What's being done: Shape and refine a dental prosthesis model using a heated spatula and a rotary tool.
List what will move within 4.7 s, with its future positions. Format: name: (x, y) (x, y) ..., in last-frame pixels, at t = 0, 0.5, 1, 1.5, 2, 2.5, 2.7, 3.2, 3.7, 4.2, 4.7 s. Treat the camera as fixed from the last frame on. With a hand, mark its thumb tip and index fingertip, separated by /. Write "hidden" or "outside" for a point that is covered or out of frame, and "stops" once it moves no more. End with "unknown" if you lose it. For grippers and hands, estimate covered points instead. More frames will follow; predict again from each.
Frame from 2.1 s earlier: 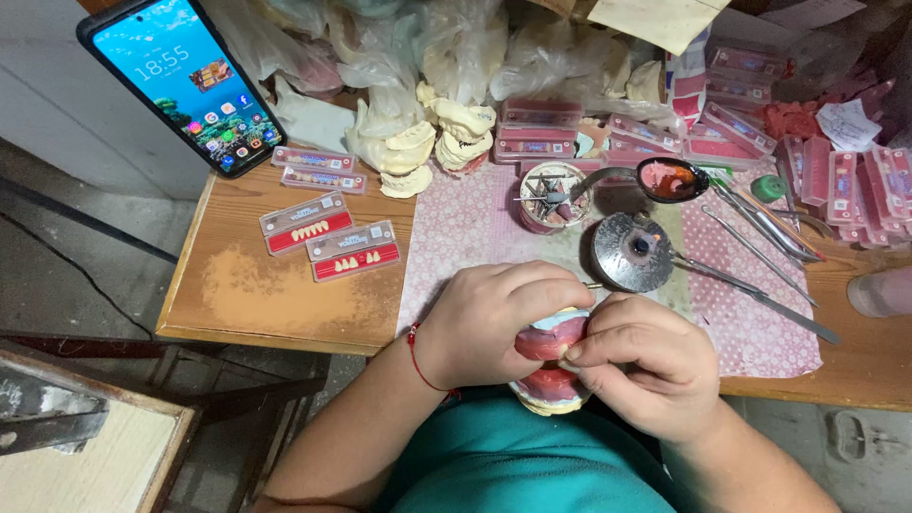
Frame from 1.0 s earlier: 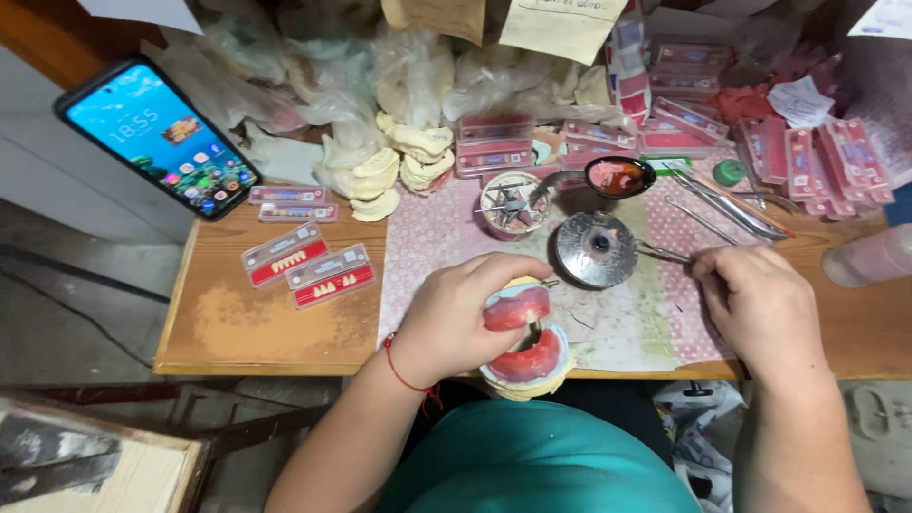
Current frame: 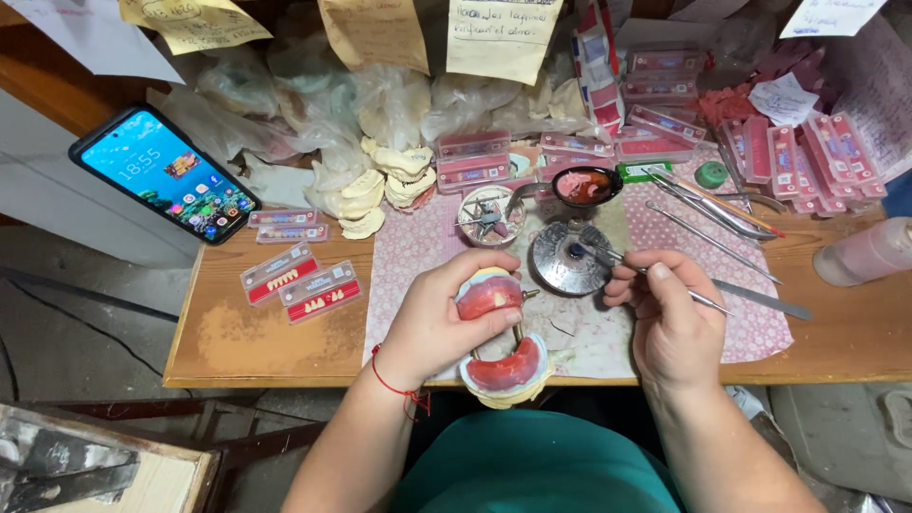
double-ended metal wax spatula: (658, 278) (654, 279) (607, 352) (587, 354) (584, 356) (572, 368) (566, 369) (571, 366) (604, 327) (582, 357) (567, 367)
right hand: (653, 269)/(632, 257) (655, 269)/(635, 264) (556, 335)/(586, 336) (538, 329)/(571, 343) (535, 330)/(566, 348) (527, 336)/(551, 351) (526, 337)/(551, 351) (525, 325)/(555, 351) (543, 304)/(571, 321) (539, 322)/(564, 345) (525, 329)/(548, 345)

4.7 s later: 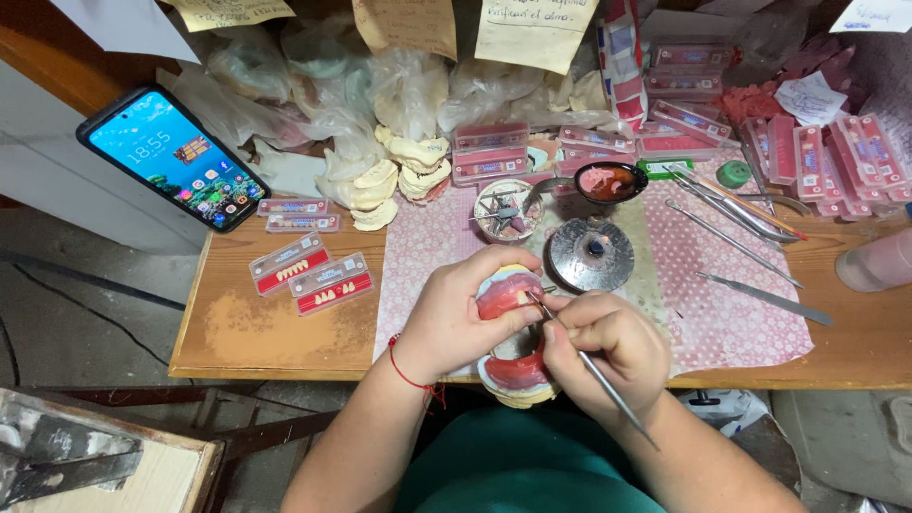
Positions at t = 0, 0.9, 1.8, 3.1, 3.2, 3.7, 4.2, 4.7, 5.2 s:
dental articulator with pink wax denture models: (514, 333) (516, 335) (513, 331) (493, 305) (492, 306) (492, 305) (493, 304) (477, 297) (492, 294)
double-ended metal wax spatula: (593, 370) (666, 304) (646, 308) (697, 177) (697, 179) (699, 167) (721, 169) (678, 272) (666, 269)
left hand: (538, 312)/(536, 264) (536, 315)/(534, 263) (530, 312)/(526, 260) (506, 294)/(503, 237) (506, 293)/(503, 236) (505, 293)/(502, 233) (506, 291)/(498, 241) (492, 282)/(485, 233) (502, 282)/(492, 228)
right hand: (546, 329)/(570, 346) (614, 285)/(613, 286) (580, 287)/(629, 277) (639, 155)/(663, 150) (637, 154)/(664, 151) (648, 153)/(670, 156) (704, 153)/(699, 118) (672, 279)/(668, 265) (574, 307)/(562, 299)

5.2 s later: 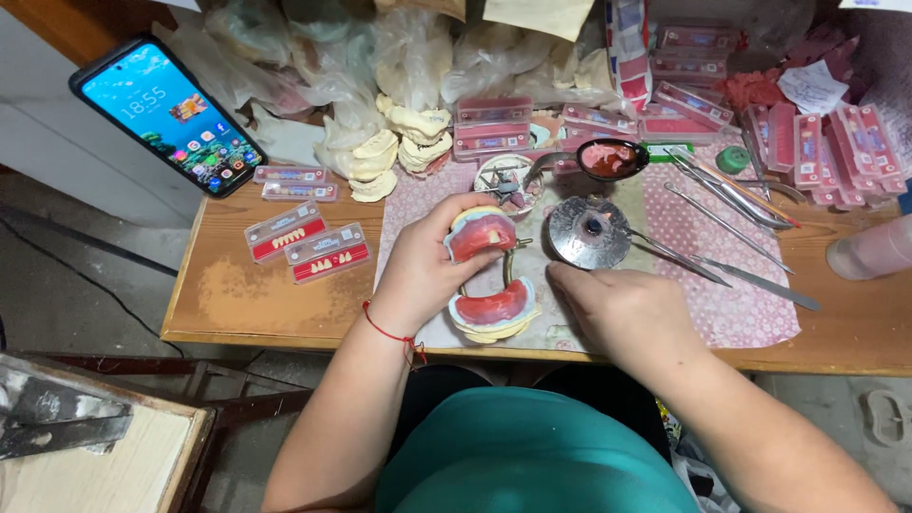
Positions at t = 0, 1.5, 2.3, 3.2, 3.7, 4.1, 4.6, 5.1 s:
dental articulator with pink wax denture models: (489, 272) (505, 251) stops
dark rotary handpiece with pink bur: hidden outside outside outside outside outside outside (236, 463)
clear case of front teeth on a red strip: (328, 254) (328, 254) (318, 267) (305, 277) (298, 283) stops
left hand: (501, 258)/(493, 203) (308, 265)/(310, 251) (312, 278)/(316, 272) (321, 268)/(324, 281) outside outside outside outside
right hand: (571, 286)/(560, 277) (659, 132)/(667, 142) (579, 132)/(583, 122) (318, 352)/(336, 287) (286, 510)/outside outside outside (150, 493)/(159, 498)

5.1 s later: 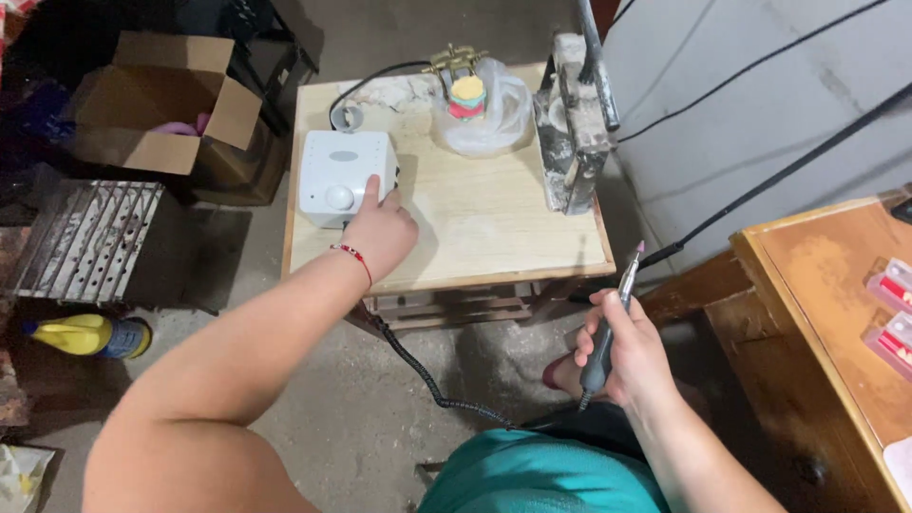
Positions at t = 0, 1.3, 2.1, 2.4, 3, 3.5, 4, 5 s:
dark rotary handpiece with pink bur: (607, 333) (683, 374) (656, 378) (656, 395) stops
small artificial tooth: hidden hidden (650, 363) (673, 383) (675, 382) (669, 382) (670, 384) (673, 389)
left hand: (402, 226)/(403, 227) (651, 372)/(660, 358) (655, 362)/(654, 355) (677, 382)/(674, 374) (678, 383)/(679, 377) (672, 380)/(671, 375) (671, 381)/(671, 377) (676, 385)/(678, 386)
right hand: (610, 295)/(594, 298) (638, 370)/(644, 363) (652, 378)/(649, 366) (641, 396)/(655, 400) (644, 391)/(651, 400) (646, 390)/(652, 401) (643, 391)/(654, 397) (649, 397)/(654, 406)

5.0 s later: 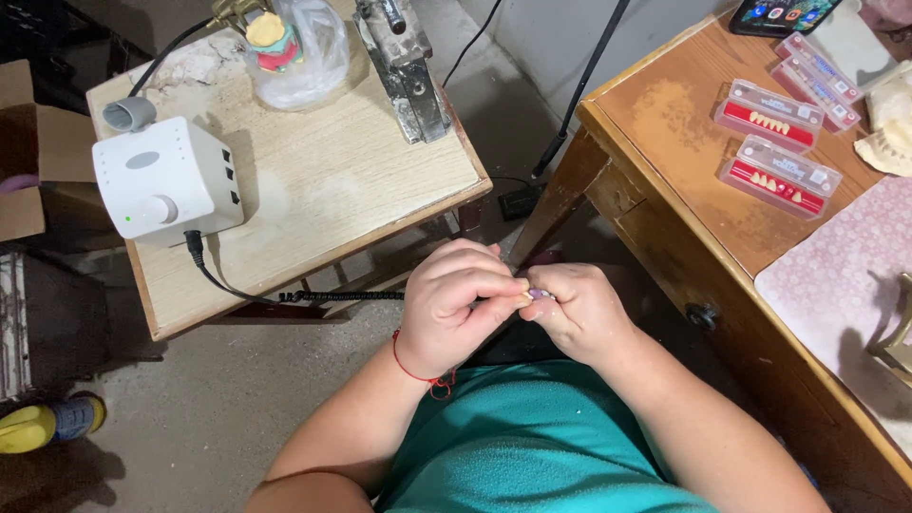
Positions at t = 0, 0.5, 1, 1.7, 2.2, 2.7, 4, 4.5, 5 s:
dark rotary handpiece with pink bur: (544, 296) (567, 286) (563, 287) (564, 283) (539, 262) (523, 291) (365, 188) hidden hidden
left hand: (527, 288)/(526, 289) (516, 282)/(519, 274) (515, 293)/(520, 284) (512, 287)/(511, 285) (244, 221)/(250, 214) (439, 294)/(441, 289) (584, 158)/(570, 161) outside outside
right hand: (517, 306)/(538, 308) (530, 290)/(535, 293) (524, 293)/(524, 292) (532, 292)/(527, 286) (509, 270)/(523, 256) (495, 240)/(498, 216) outside outside outside

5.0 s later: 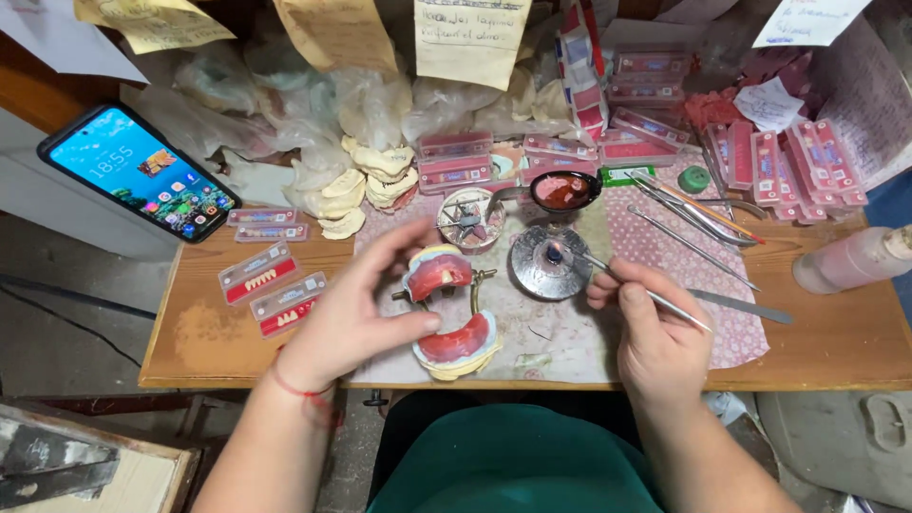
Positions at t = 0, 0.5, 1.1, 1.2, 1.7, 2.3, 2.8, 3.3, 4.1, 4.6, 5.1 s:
dental articulator with pink wax denture models: (449, 311) (447, 316) (481, 328) (484, 329) (489, 335) (486, 338) (488, 340) (488, 340) (488, 340) (487, 338) (484, 332)
double-ended metal wax spatula: (637, 288) (628, 281) (625, 284) (626, 284) (622, 288) (625, 292) (627, 293) (626, 293) (626, 291) (501, 347) (460, 366)
left hand: (439, 321)/(426, 224) (448, 291)/(436, 239) (465, 306)/(440, 253) (471, 314)/(443, 257) (470, 329)/(454, 274) (467, 329)/(452, 273) (468, 329)/(451, 274) (468, 328)/(451, 275) (467, 327)/(450, 275) (465, 324)/(447, 273) (459, 323)/(446, 271)
right hand: (632, 286)/(620, 268) (651, 276)/(614, 265) (648, 280)/(618, 268) (648, 280)/(618, 269) (645, 281)/(620, 278) (641, 294)/(621, 281) (643, 294)/(623, 281) (642, 294)/(622, 283) (641, 293)/(622, 282) (533, 389)/(508, 347) (480, 406)/(460, 359)

